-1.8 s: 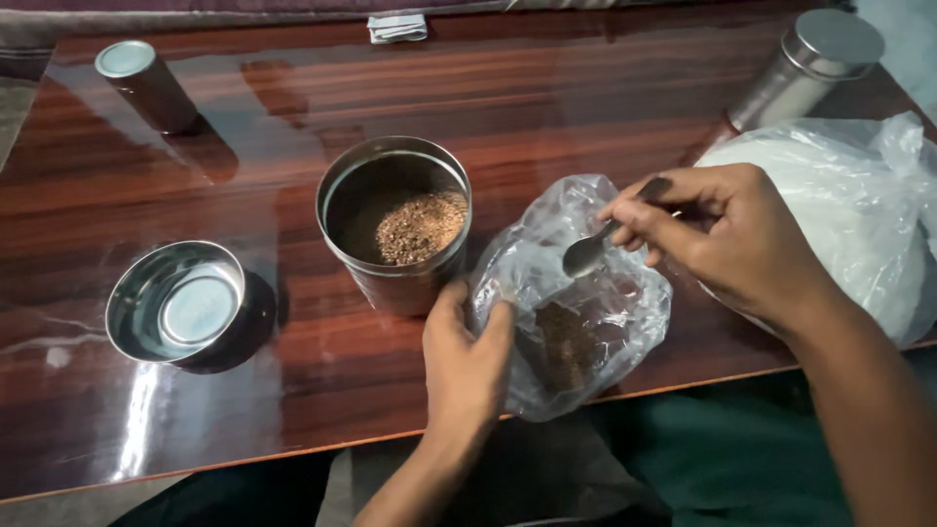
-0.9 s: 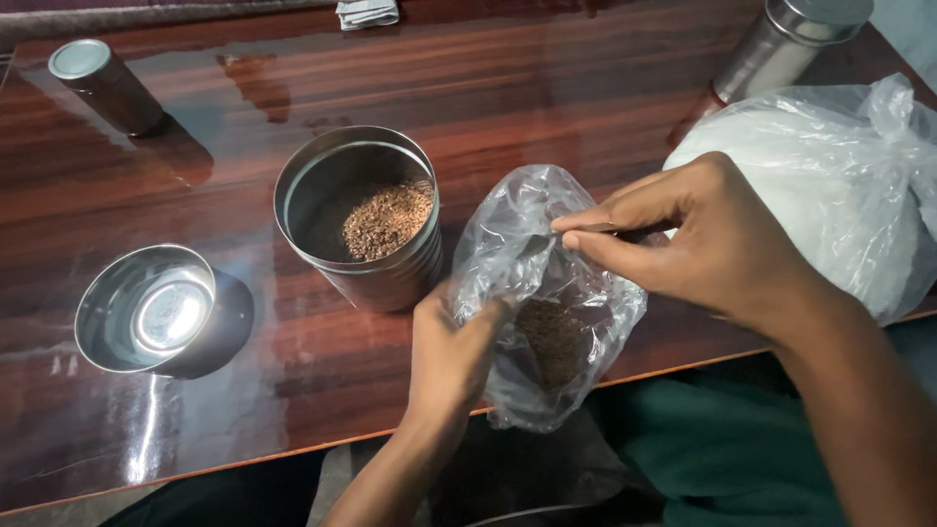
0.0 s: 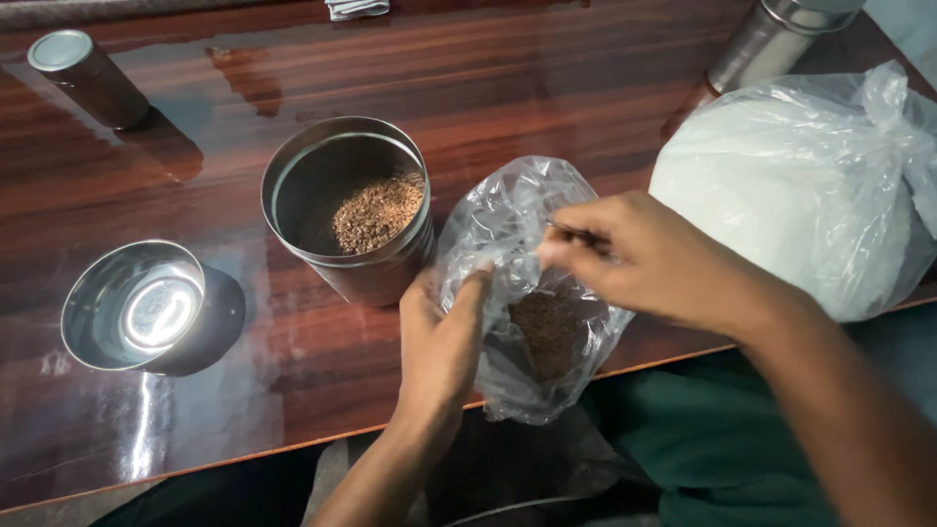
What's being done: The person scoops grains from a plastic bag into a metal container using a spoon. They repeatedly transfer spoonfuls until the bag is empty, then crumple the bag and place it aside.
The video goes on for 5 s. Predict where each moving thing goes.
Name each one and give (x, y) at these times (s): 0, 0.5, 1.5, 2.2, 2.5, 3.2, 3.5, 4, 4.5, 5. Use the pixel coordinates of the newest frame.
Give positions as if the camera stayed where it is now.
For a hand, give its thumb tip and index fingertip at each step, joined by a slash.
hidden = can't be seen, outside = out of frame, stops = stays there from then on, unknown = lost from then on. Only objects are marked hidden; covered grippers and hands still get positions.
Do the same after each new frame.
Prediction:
metal spoon: (564, 231) (556, 229) hidden hidden hidden (637, 216) (633, 200) (642, 184) (628, 199) hidden
clear plastic bag of brown grains: (530, 293) (532, 295) (528, 292) (561, 277) (552, 275) (542, 275) (537, 271) (541, 262) (529, 264) (518, 268)
left hand: (484, 268)/(493, 261) (490, 272)/(496, 261) (465, 288)/(457, 260) (526, 324)/(464, 270) (460, 305)/(477, 284) (467, 297)/(486, 297) (458, 295)/(478, 285) (457, 284)/(474, 277) (468, 283)/(485, 283) (464, 300)/(467, 285)
right hand: (540, 264)/(559, 276) (541, 274)/(555, 267) (591, 279)/(614, 255) (603, 297)/(626, 270) (636, 272)/(645, 269) (600, 295)/(619, 269) (609, 253)/(597, 252) (605, 237)/(597, 216) (585, 264)/(590, 234) (550, 246)/(573, 242)

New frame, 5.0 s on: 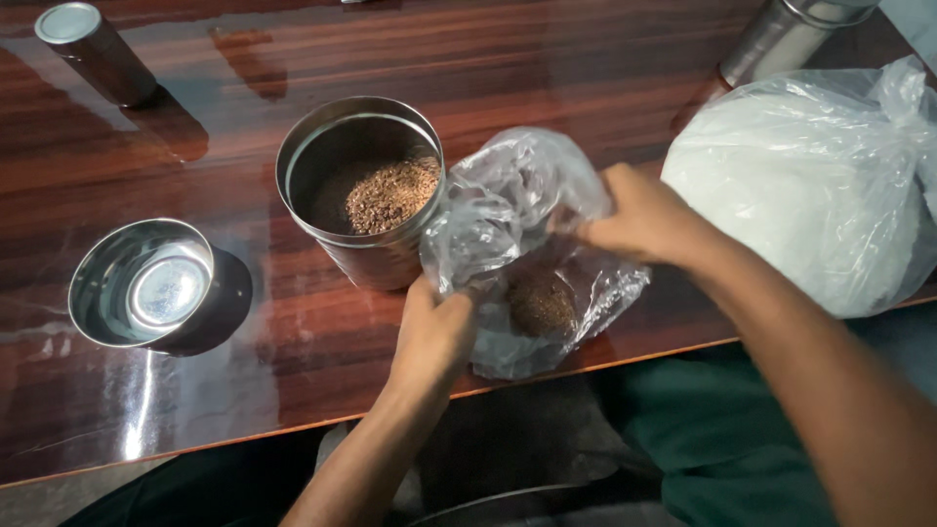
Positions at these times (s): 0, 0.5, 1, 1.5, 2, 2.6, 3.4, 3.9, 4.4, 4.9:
metal spoon: hidden hidden hidden hidden (671, 171) (661, 228) (607, 234) (587, 258) (584, 245) (581, 229)
clear plastic bag of brown grains: (530, 255) (528, 252) (528, 248) (523, 251) (552, 221) (545, 218) (551, 228) (551, 228) (550, 225) (535, 225)
left hand: (476, 285)/(478, 271) (497, 285)/(497, 269) (468, 267)/(489, 268) (471, 265)/(484, 256) (507, 277)/(474, 263) (497, 280)/(476, 269) (474, 275)/(482, 272) (474, 259)/(503, 262) (500, 261)/(530, 251) (451, 266)/(481, 267)
right hand: (563, 233)/(586, 230) (569, 256)/(562, 243) (559, 232)/(556, 230) (545, 266)/(562, 224) (626, 189)/(667, 171) (703, 130)/(653, 198) (598, 192)/(603, 222) (597, 214)/(588, 228) (588, 216)/(581, 235) (586, 181)/(593, 218)

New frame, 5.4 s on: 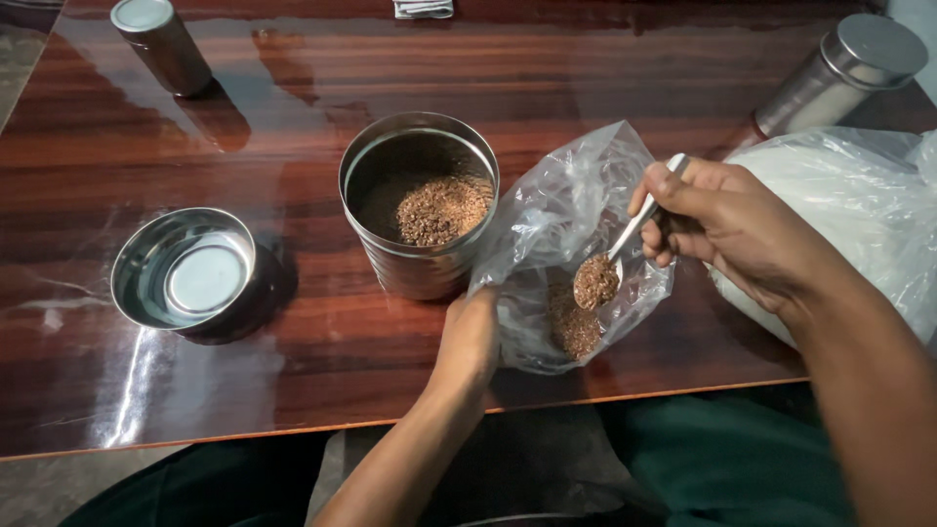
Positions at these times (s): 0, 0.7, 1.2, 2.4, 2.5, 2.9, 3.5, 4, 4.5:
metal spoon: (628, 233) (595, 184) (530, 139) (606, 162) (616, 210) (622, 285) (622, 287) (608, 289) (598, 290)
left hand: (491, 284)/(522, 286) (495, 288)/(525, 302) (499, 290)/(520, 303) (494, 286)/(523, 301) (495, 288)/(523, 303) (535, 300)/(541, 294) (521, 304)/(543, 310) (525, 303)/(549, 311) (551, 304)/(570, 301)
right hand: (656, 169)/(641, 210) (622, 108)/(606, 155) (546, 60)/(537, 110) (638, 67)/(620, 125) (620, 129)/(615, 179) (618, 232)/(624, 260) (614, 243)/(620, 270) (603, 246)/(610, 273) (610, 250)/(603, 272)

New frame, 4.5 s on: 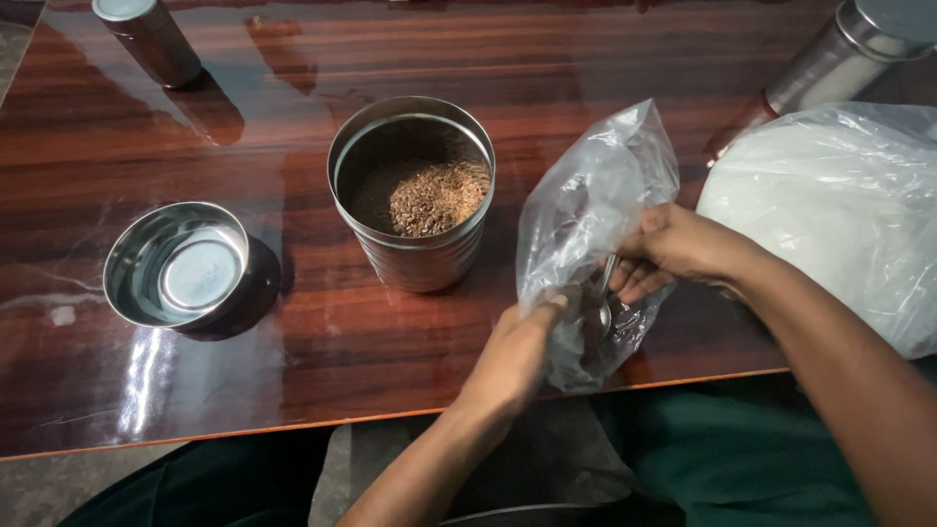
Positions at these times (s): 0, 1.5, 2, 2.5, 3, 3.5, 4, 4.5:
metal spoon: (606, 283) (640, 231) (640, 191) (581, 148) (499, 120) (420, 98) (536, 75) (636, 239)
clear plastic bag of brown grains: (594, 246) (576, 247) (583, 250) (581, 259) (572, 267) (556, 269) (573, 258) (580, 246)
left hand: (557, 298)/(577, 294) (520, 294)/(543, 294) (521, 293)/(546, 300) (520, 298)/(550, 307) (517, 300)/(546, 317) (512, 307)/(536, 320) (517, 302)/(539, 307) (502, 307)/(516, 285)
right hand: (618, 241)/(611, 264) (657, 166)/(650, 207) (664, 117)/(649, 164) (602, 60)/(590, 113) (507, 34)/(500, 92) (430, 36)/(426, 72) outside/(560, 26) (638, 213)/(634, 232)

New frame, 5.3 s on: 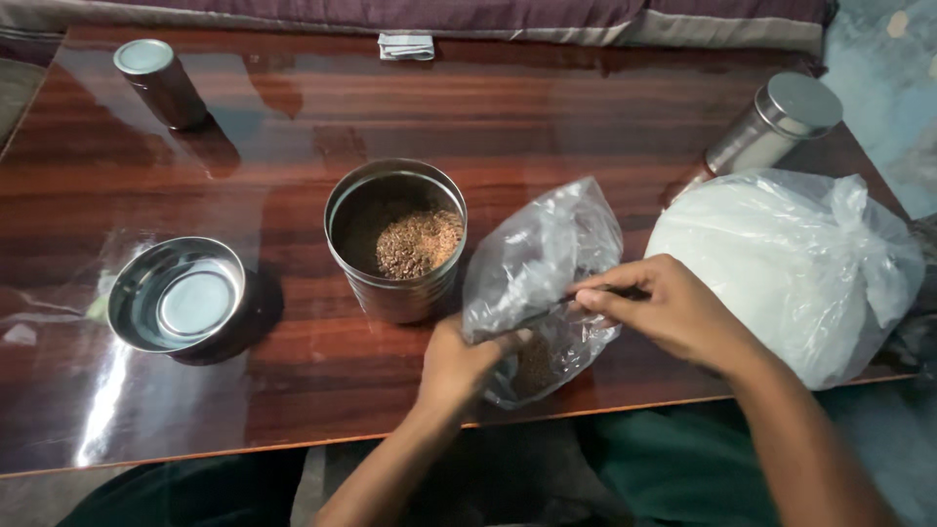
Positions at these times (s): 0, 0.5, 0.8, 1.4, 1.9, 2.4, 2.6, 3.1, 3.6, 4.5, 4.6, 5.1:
metal spoon: (564, 300) (581, 339) (583, 364) (569, 383) (553, 385) (553, 383) (557, 378) (540, 323) (446, 250) (407, 252) (412, 243) (596, 326)
clear plastic bag of brown grains: (543, 290) (557, 297) (545, 288) (557, 292) (571, 298) (543, 287) (541, 285) (551, 289) (547, 265) (545, 265) (546, 265) (541, 288)
left hand: (515, 340)/(510, 330) (488, 327)/(491, 307) (494, 337)/(476, 326) (484, 346)/(491, 346) (504, 351)/(519, 355) (475, 335)/(500, 343) (476, 337)/(499, 340) (482, 336)/(502, 344) (479, 336)/(501, 342) (474, 333)/(503, 340) (474, 330)/(501, 337) (477, 327)/(495, 336)
right hand: (583, 300)/(569, 295) (598, 355)/(600, 339) (598, 387)/(598, 365) (575, 405)/(574, 378) (566, 410)/(554, 388) (585, 414)/(569, 395) (593, 414)/(575, 394) (600, 359)/(575, 337) (487, 266)/(472, 254) (440, 295)/(430, 252) (444, 294)/(437, 251) (626, 360)/(617, 338)

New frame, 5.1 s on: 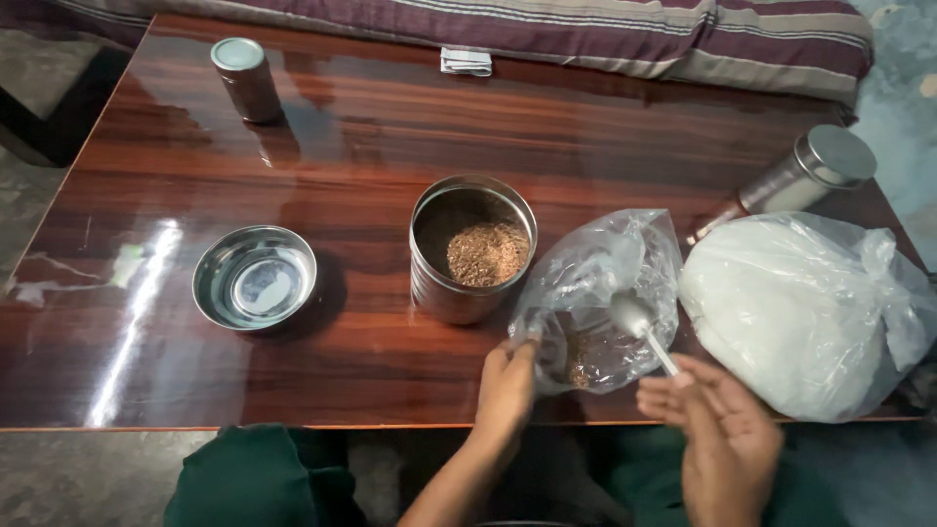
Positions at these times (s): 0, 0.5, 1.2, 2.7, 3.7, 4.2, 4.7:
metal spoon: (653, 343) (623, 391) (633, 361) (610, 385) (708, 289) (668, 256) (646, 279)
clear plastic bag of brown grains: (597, 303) (612, 304) (598, 312) (573, 312) stops
left hand: (535, 333)/(547, 344) (560, 378)/(530, 333) (541, 353)/(517, 335) (537, 339)/(543, 319) (500, 349)/(509, 330) (508, 355)/(519, 350) (510, 350)/(518, 343)
right hand: (682, 377)/(671, 356) (642, 417)/(638, 395) (655, 382)/(652, 356) (650, 415)/(639, 390) (712, 307)/(704, 318) (661, 296)/(672, 296) (643, 308)/(653, 301)

